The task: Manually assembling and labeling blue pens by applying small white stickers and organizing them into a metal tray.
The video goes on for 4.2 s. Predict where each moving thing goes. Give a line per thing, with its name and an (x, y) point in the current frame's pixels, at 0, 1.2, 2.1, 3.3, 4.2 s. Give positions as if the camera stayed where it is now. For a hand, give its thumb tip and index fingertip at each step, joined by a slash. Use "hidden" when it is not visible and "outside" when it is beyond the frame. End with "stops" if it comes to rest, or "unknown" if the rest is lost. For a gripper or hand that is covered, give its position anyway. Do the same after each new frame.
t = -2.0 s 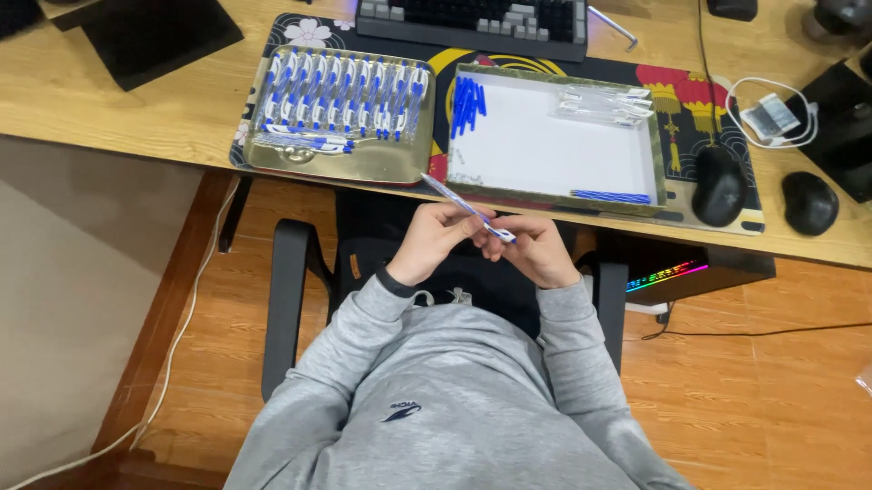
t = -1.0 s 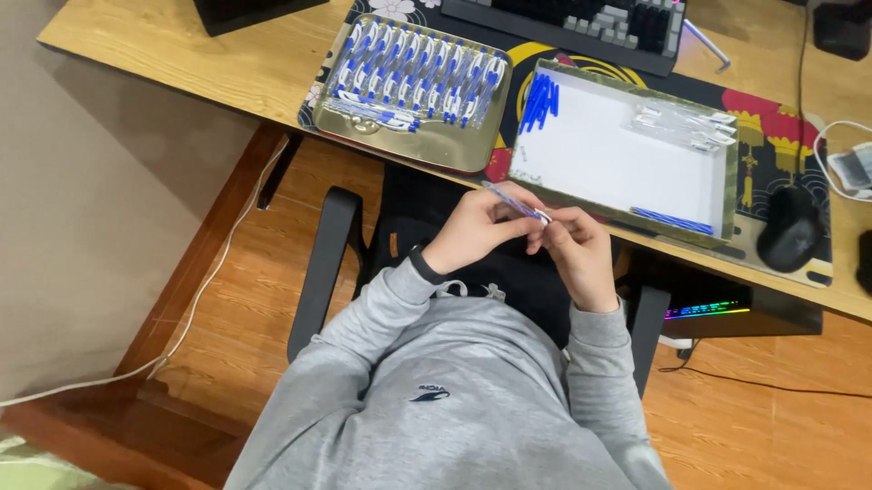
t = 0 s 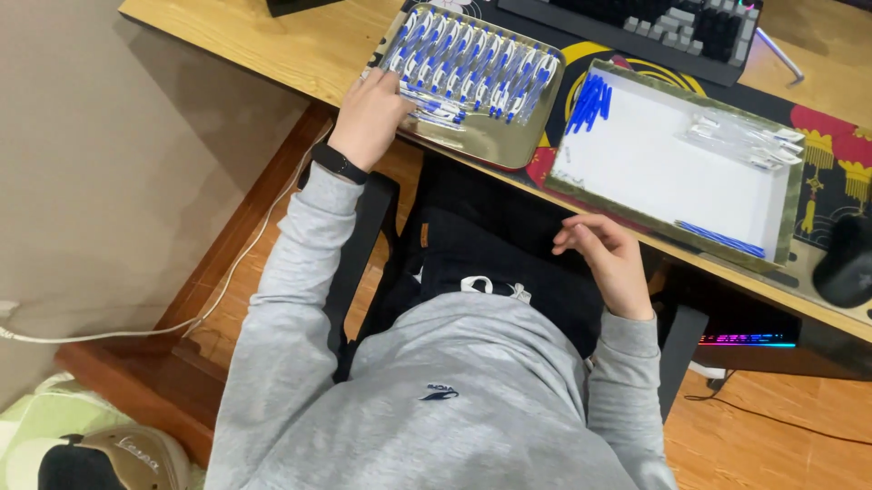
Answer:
black wired mouse: (847, 263) (847, 263) (855, 247) outside outside
left hand: (403, 123)/(403, 118) (393, 111)/(399, 101) (492, 166)/(486, 160) (496, 168)/(493, 167) (497, 174)/(493, 170)
right hand: (576, 227)/(563, 224) (562, 236)/(553, 229) (839, 225)/(870, 217) (817, 194)/(811, 186) (761, 132)/(758, 133)

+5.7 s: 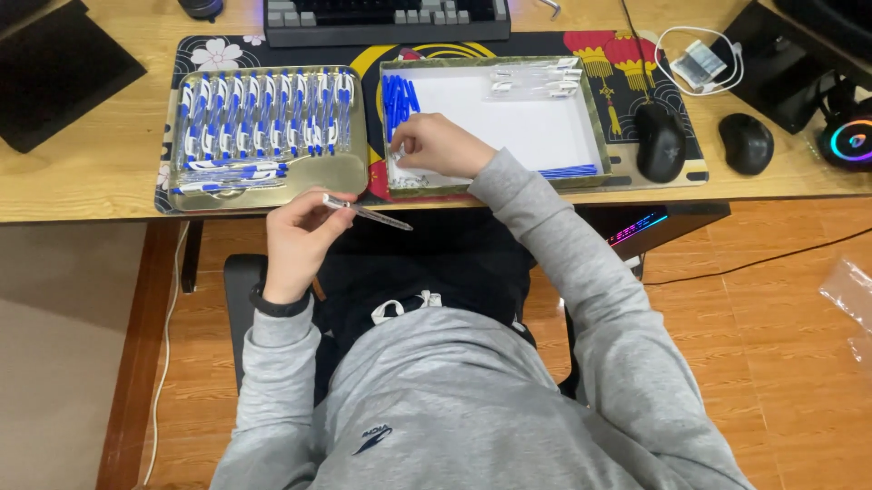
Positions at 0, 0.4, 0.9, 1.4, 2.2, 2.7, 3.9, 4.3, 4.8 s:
thin blue ink refill: hidden hidden hidden hidden hidden hidden (555, 176) (543, 150) (499, 160)
left hand: (354, 208)/(350, 194) (346, 203)/(348, 195) (361, 202)/(372, 187) (363, 202)/(375, 184) (378, 212)/(380, 192) (385, 214)/(389, 196) (389, 212)/(391, 195) (388, 213)/(386, 197) (385, 212)/(389, 190)
right hand: (397, 164)/(393, 153) (414, 160)/(407, 147) (437, 154)/(429, 143) (434, 151)/(436, 146) (401, 203)/(391, 195) (402, 195)/(396, 188) (560, 179)/(560, 178) (543, 158)/(543, 154) (483, 165)/(469, 156)

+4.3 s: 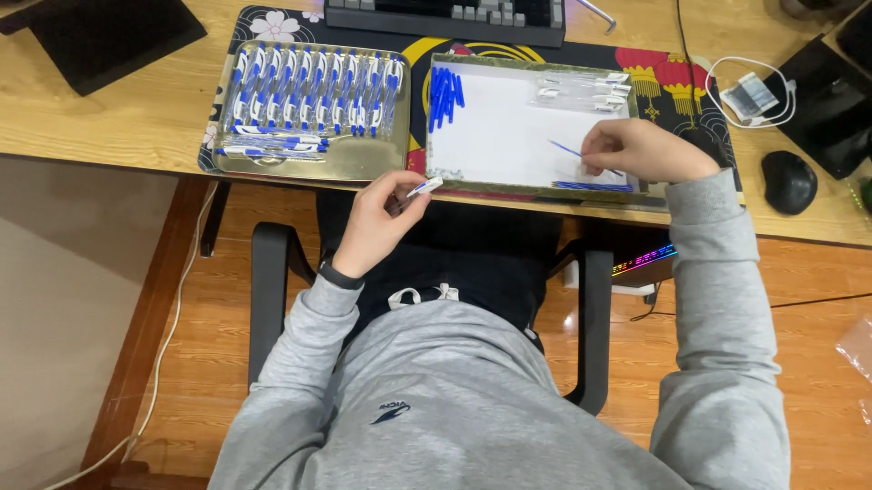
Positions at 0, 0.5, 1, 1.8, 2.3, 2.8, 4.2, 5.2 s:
clear pen barrel with white clip: (416, 191) (411, 192) (412, 200) (421, 213) (414, 204) (405, 196) (412, 200) (432, 220)
thin blue ink refill: (585, 158) (544, 159) (512, 165) (493, 163) (453, 184) hidden hidden hidden
blue plastic pen plunger: hidden hidden hidden hidden hidden hidden (484, 106) (477, 206)
left hand: (426, 199)/(426, 183) (423, 196)/(431, 175) (427, 199)/(434, 182) (446, 211)/(448, 196) (437, 200)/(438, 181) (424, 195)/(424, 181) (436, 201)/(436, 184) (452, 221)/(461, 205)
right hand: (584, 166)/(584, 162) (528, 163)/(516, 152) (512, 164)/(537, 108) (491, 165)/(534, 122) (472, 165)/(481, 136) (470, 109)/(464, 103) (489, 111)/(498, 106) (498, 198)/(489, 193)

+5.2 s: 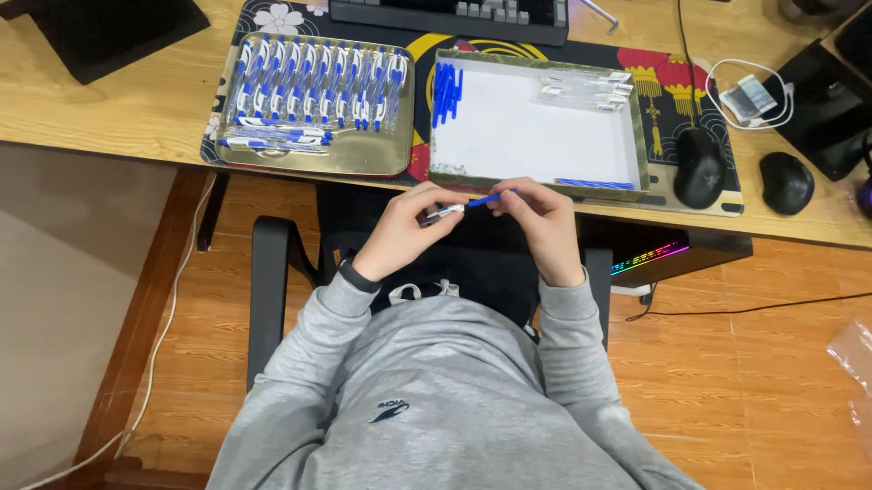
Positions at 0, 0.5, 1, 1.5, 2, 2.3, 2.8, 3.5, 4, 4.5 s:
blue plastic pen plunger: (484, 200) (481, 204) (483, 205) (476, 205) (473, 202) (469, 206) (464, 213) (462, 213) (489, 204) (487, 218)
right hand: (504, 193)/(495, 188) (495, 197)/(486, 194) (493, 201)/(485, 195) (489, 203)/(490, 191) (487, 201)/(487, 191) (478, 208)/(479, 196) (468, 216)/(468, 208) (466, 218)/(464, 209) (493, 202)/(486, 196) (491, 217)/(482, 210)

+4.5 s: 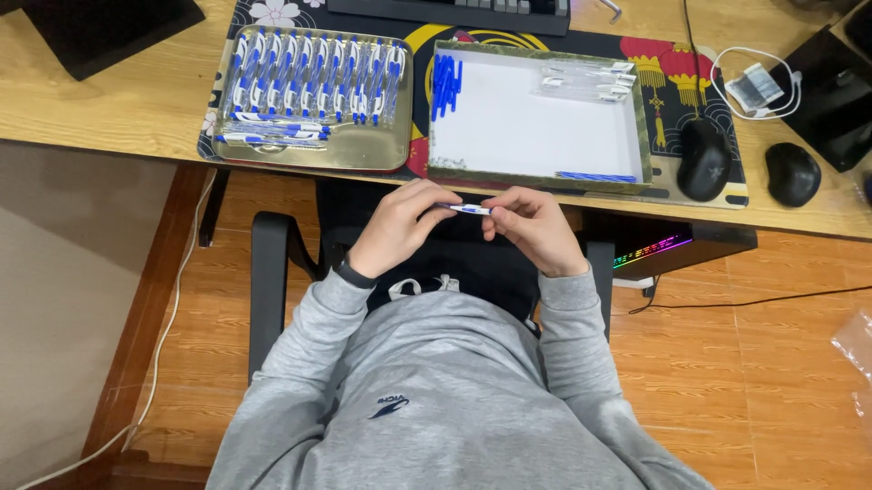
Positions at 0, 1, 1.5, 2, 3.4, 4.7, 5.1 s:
clear pen barrel with white clip: (451, 207) (451, 197) (463, 197) (437, 169) (368, 154) (251, 144) (270, 148)
blue plastic pen plunger: (489, 211) (490, 192) (499, 189) (453, 148) (383, 133) (201, 136) hidden
left hand: (452, 208)/(461, 201) (453, 203)/(462, 186) (458, 207)/(466, 192) (440, 185)/(440, 153) (385, 163)/(379, 138) (257, 143)/(259, 131) (260, 146)/(252, 141)
right hand: (493, 211)/(483, 203) (653, 126)/(642, 122) (692, 142)/(715, 116) (693, 143)/(715, 121) (693, 137)/(711, 122) (692, 143)/(709, 125) (693, 147)/(718, 120)

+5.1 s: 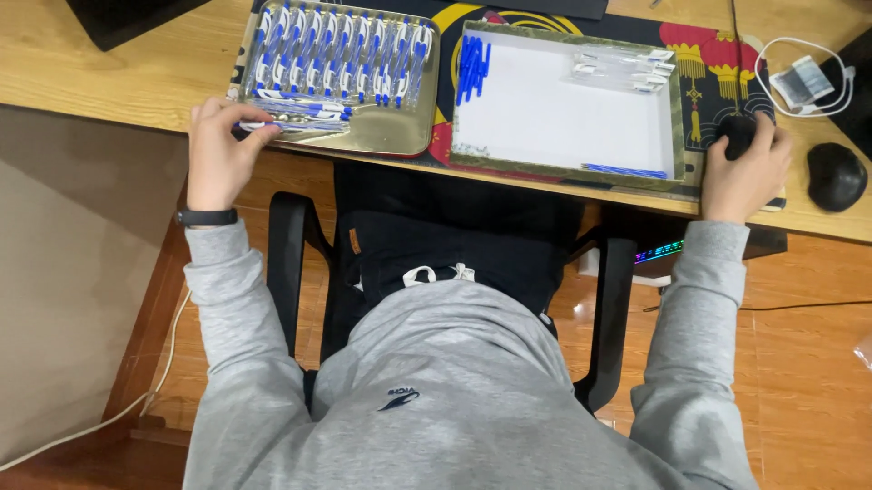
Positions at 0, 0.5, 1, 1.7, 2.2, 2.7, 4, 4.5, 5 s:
clear pen barrel with white clip: hidden hidden hidden hidden hidden (624, 61) (468, 148) (399, 160) (420, 176)
left hand: (279, 126)/(271, 121) (283, 130)/(280, 123) (284, 128)/(280, 127) (305, 118)/(305, 118) (360, 159)/(364, 153) (494, 251)/(496, 251) (439, 155)/(452, 143) (385, 133)/(401, 139) (426, 152)/(441, 154)
right hand: (727, 143)/(757, 115) (726, 139)/(751, 118) (726, 140)/(745, 120) (679, 101)/(678, 95) (632, 62)/(640, 37) (629, 53)/(633, 52) (469, 161)/(454, 138) (475, 121)/(467, 120) (506, 121)/(522, 125)

